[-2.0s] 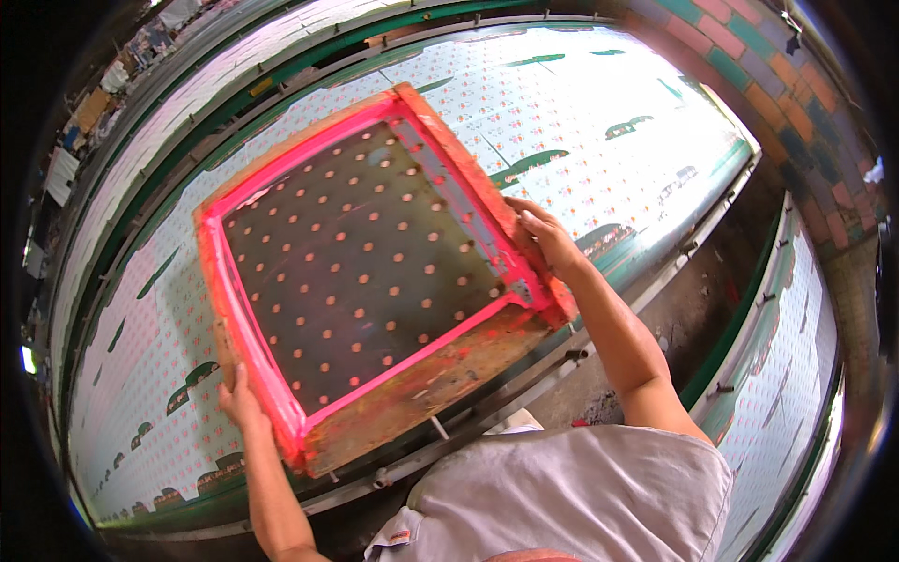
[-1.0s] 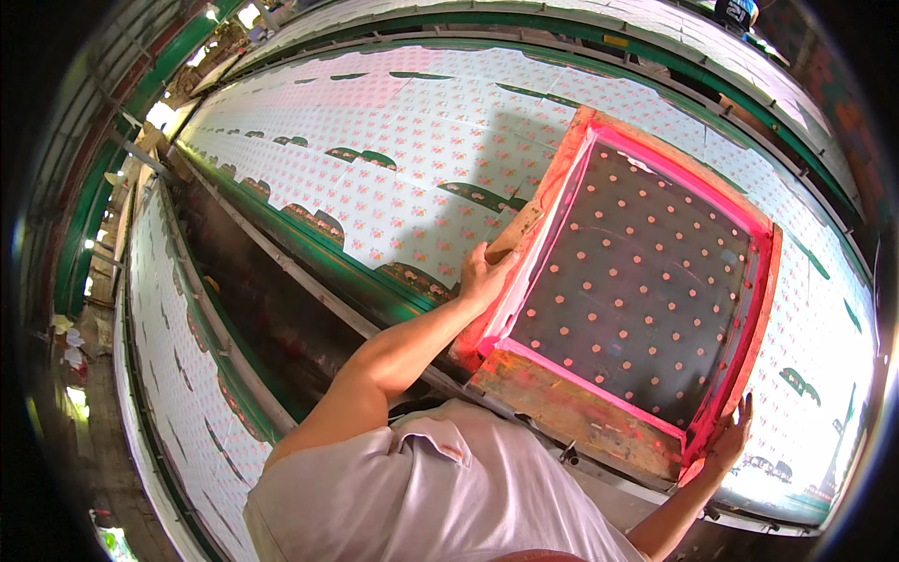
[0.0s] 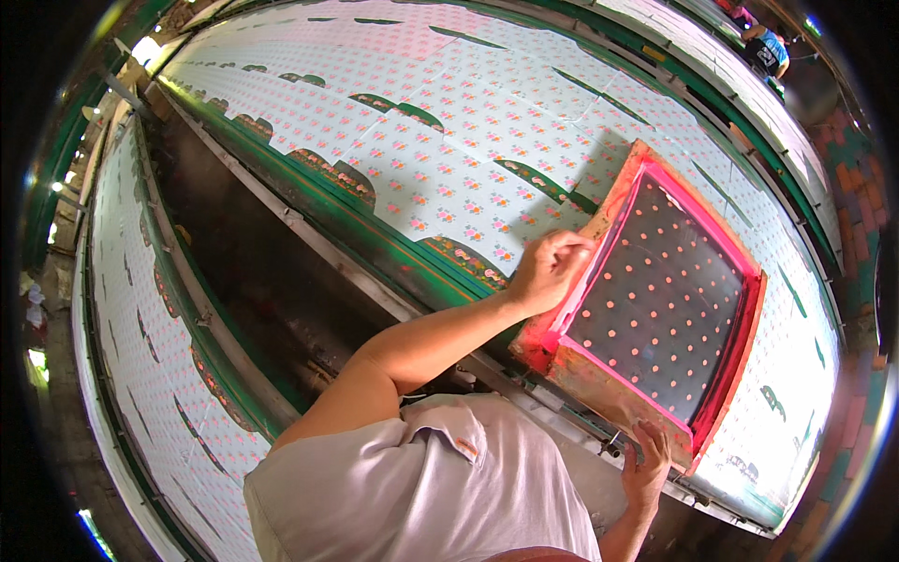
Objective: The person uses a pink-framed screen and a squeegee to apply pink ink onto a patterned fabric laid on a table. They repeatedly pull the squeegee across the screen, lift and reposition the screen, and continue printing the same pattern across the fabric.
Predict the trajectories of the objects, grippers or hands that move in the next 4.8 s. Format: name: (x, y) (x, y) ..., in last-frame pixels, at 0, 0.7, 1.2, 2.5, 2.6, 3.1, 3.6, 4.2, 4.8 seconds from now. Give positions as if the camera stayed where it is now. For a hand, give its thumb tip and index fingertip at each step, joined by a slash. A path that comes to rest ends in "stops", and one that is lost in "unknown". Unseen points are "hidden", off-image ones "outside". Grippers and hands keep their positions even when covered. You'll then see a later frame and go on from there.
wooden squeegee: (621, 405) (624, 404) (627, 399) (652, 318) (668, 288) (710, 215) (705, 214) (669, 320) (619, 394)
left hand: (590, 255)/(590, 243) outside (559, 243)/(548, 224) (551, 233)/(544, 224) (548, 236)/(541, 226) (544, 245)/(534, 229) (545, 243)/(535, 227) (559, 230)/(546, 218) (569, 233)/(550, 208)
right hand: (629, 447)/(636, 428) (619, 442)/(626, 417) (632, 422)/(638, 399) (668, 338)/(661, 317) (689, 312)/(682, 287) (716, 223)/(710, 198) (714, 221)/(705, 207) (678, 333)/(672, 315) (618, 411)/(627, 389)

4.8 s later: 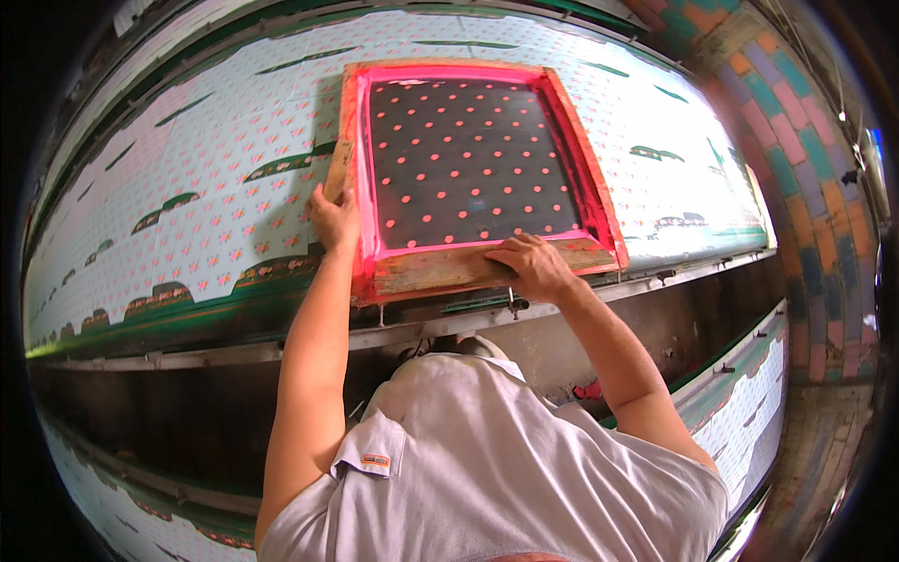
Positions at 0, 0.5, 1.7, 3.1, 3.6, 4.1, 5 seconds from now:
pink-framed printing screen: (468, 164) (463, 167) (478, 153) (680, 157) (701, 166) (704, 164) (697, 176)
wooden squeegee: (489, 264) (501, 265) (494, 275) (700, 245) (725, 249) stops
left hand: (346, 187)/(318, 183) (329, 194)/(313, 186) (314, 202)/(305, 214) (576, 148)/(558, 156) (646, 173)/(636, 176) (648, 175)/(638, 174) (653, 175)/(635, 186)
right hand: (503, 276)/(491, 255) (515, 295)/(505, 263) (622, 207)/(613, 198) (742, 196)/(727, 188) (747, 207)/(737, 201) (752, 211)/(739, 202) (740, 256)/(735, 243)

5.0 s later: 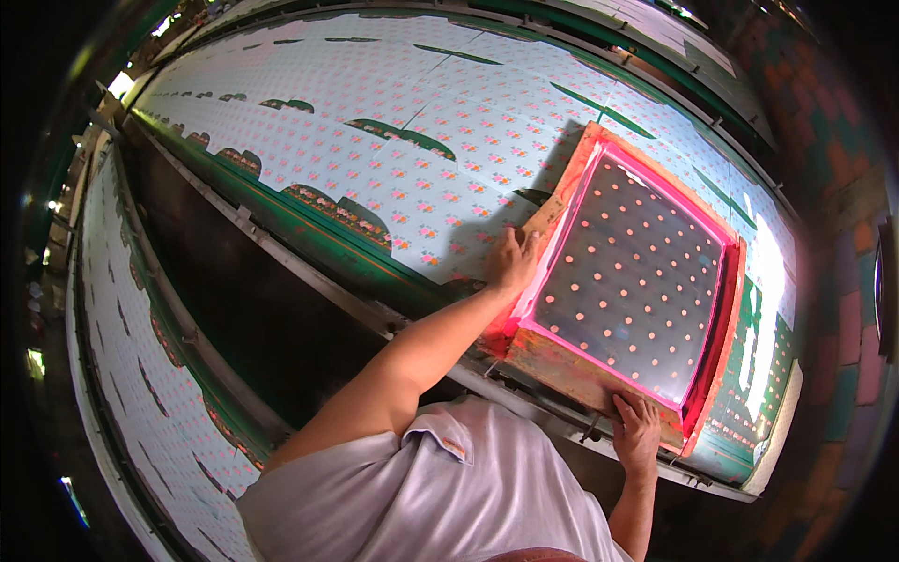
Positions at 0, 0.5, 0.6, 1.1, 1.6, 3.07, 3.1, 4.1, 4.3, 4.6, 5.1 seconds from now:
wooden squeegee: (593, 389) (613, 358) (615, 353) (615, 343) (606, 343) (668, 180) (669, 181) (594, 379) (592, 388) (587, 382) (587, 393)
left hand: (535, 233)/(517, 237) (538, 231)/(517, 221) (535, 231)/(521, 225) (519, 223)/(507, 213) (515, 222)/(506, 212) (489, 238)/(478, 219) (489, 237)/(479, 219) (524, 223)/(500, 199) (521, 225)/(500, 200) (512, 220)/(495, 208) (505, 216)/(494, 217)
right hand: (618, 422)/(619, 397) (628, 370)/(631, 353) (632, 363)/(633, 348) (635, 357)/(633, 333) (620, 356)/(617, 335) (675, 187)/(667, 179) (675, 187)/(668, 180) (601, 391)/(606, 371) (579, 405)/(599, 377) (684, 401)/(688, 387) (722, 437)/(714, 410)

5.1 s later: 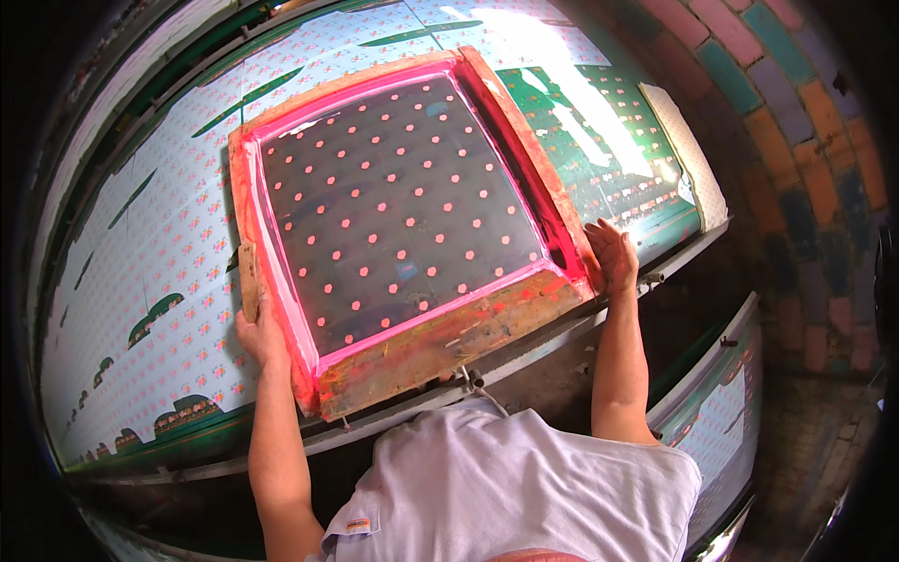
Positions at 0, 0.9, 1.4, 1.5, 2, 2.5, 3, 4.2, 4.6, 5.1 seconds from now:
pink-framed printing screen: (393, 218) (363, 243) (367, 227) (371, 214) (417, 218) (388, 208) (408, 192) (377, 191) (381, 189) (374, 189)
wooden squeegee: (452, 344) (408, 380) (414, 382) (421, 370) (465, 348) (429, 345) (443, 335) (426, 331) stops
left hand: (262, 293)/(260, 299) (278, 283)/(273, 282) (265, 281)/(263, 282) (253, 281)/(250, 282) (222, 301)/(213, 279) (218, 300)/(212, 301) (237, 282)/(231, 284) (214, 306)/(209, 307) (213, 295)/(206, 298) (212, 310)/(206, 311)
right hand: (625, 233)/(595, 217) (724, 260)/(668, 202) (700, 253)/(677, 207) (669, 232)/(641, 212) (623, 254)/(594, 213) (559, 246)/(537, 231) (580, 250)/(561, 231) (550, 236)/(530, 222) (553, 245)/(535, 228) (546, 231)/(528, 216)

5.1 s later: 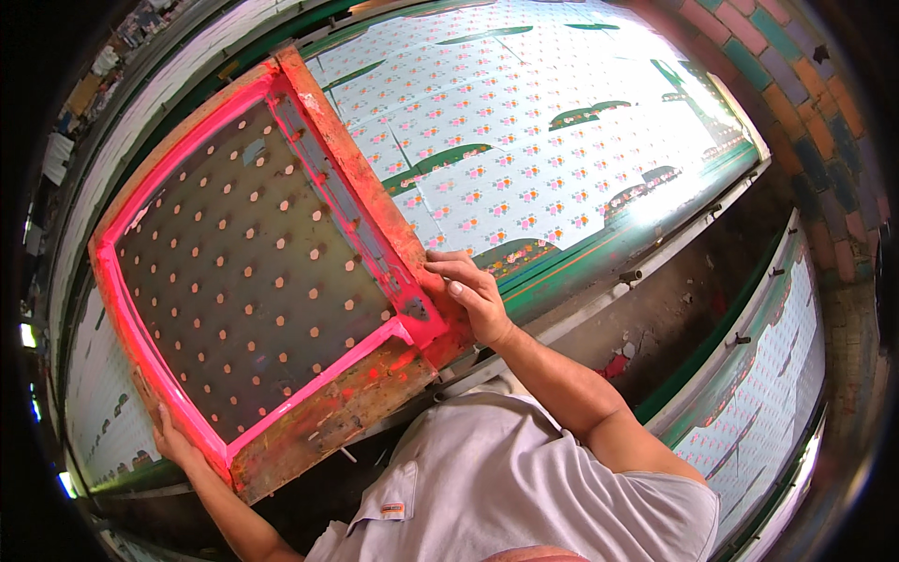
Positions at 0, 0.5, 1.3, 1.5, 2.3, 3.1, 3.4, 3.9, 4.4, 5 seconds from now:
pink-framed printing screen: (246, 274) (277, 258) (332, 234) (335, 234) (349, 239) (347, 243) (351, 246) (348, 242) (350, 236) (353, 231)
wooden squeegee: (334, 416) (343, 400) (393, 372) (396, 372) (377, 360) (446, 136) (422, 142) (389, 161) (368, 322) (410, 371)
left hand: (159, 404)/(159, 401) (175, 360)/(174, 358) (221, 334)/(222, 337) (221, 334)/(222, 337) (214, 294)/(221, 299) (217, 300)/(224, 303) (216, 304)/(222, 306) (218, 296)/(227, 300) (217, 291)/(225, 294) (216, 293)/(220, 294)
right hand: (449, 290)/(428, 268) (497, 270)/(476, 250) (549, 255)/(527, 224) (530, 258)/(529, 216) (376, 372)/(354, 358) (448, 148)/(452, 139) (427, 153)/(428, 143) (393, 172)/(391, 162) (372, 326)/(354, 316) (404, 400)/(379, 377)

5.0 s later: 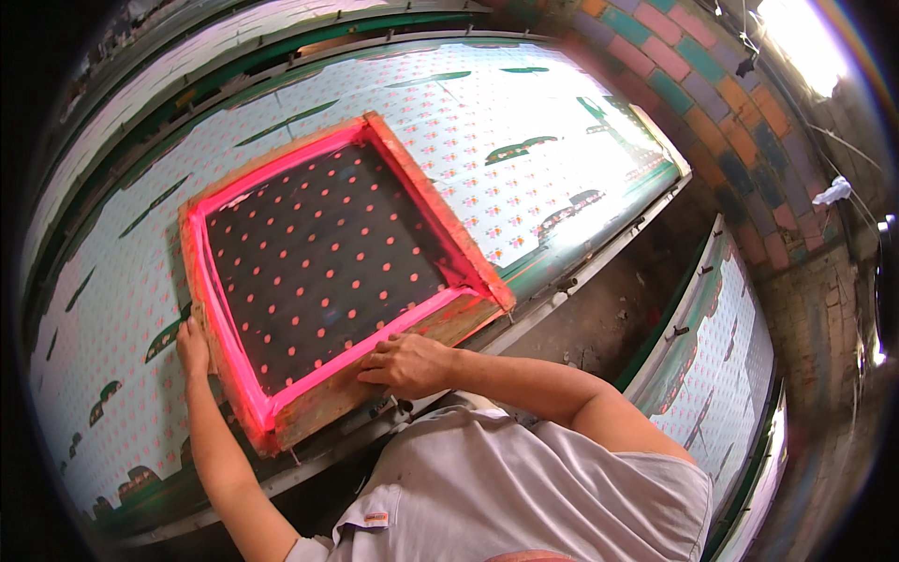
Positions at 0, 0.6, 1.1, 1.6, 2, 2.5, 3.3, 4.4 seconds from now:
pink-framed printing screen: (320, 267) (325, 257) (324, 256) (333, 247) (368, 230) (530, 187) (578, 175) (657, 131)
wooden squeegee: (391, 368) (381, 372) (388, 381) (394, 371) (442, 348) (595, 295) (635, 260) (701, 196)
left hand: (190, 317)/(192, 321) (183, 366)/(182, 373) (197, 363)/(193, 378) (203, 359)/(203, 369) (203, 356)/(199, 364) (381, 320)/(350, 322) (467, 291)/(440, 299) (650, 158)/(624, 161)
right hand: (387, 397)/(363, 376) (490, 262)/(477, 238) (478, 263)/(472, 246) (503, 244)/(480, 219) (541, 217)/(520, 191) (628, 191)/(607, 173) (663, 180)/(639, 168) (698, 150)/(683, 142)

